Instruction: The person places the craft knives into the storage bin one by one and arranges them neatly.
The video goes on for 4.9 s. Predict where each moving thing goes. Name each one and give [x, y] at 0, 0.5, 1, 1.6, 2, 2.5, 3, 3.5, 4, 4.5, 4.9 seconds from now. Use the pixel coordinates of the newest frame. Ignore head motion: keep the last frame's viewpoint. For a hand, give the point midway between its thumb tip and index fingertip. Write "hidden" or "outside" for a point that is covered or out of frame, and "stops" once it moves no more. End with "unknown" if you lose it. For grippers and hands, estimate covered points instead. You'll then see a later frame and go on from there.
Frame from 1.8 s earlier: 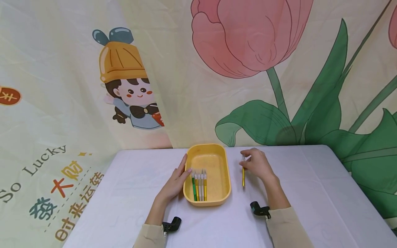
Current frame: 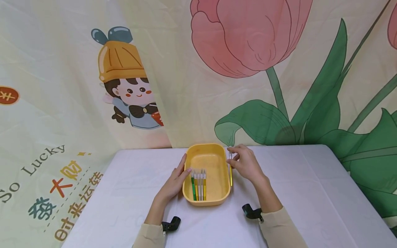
gold craft knife with clear cap: [231, 169] [227, 171] [223, 172] [219, 174] [216, 176] [214, 179] [212, 180] [210, 182] [209, 184] stops
right hand: [216, 155] [212, 155] [208, 157] [205, 158] [201, 161] [198, 163] [197, 165] [196, 167] [194, 168] [192, 171] [192, 173]

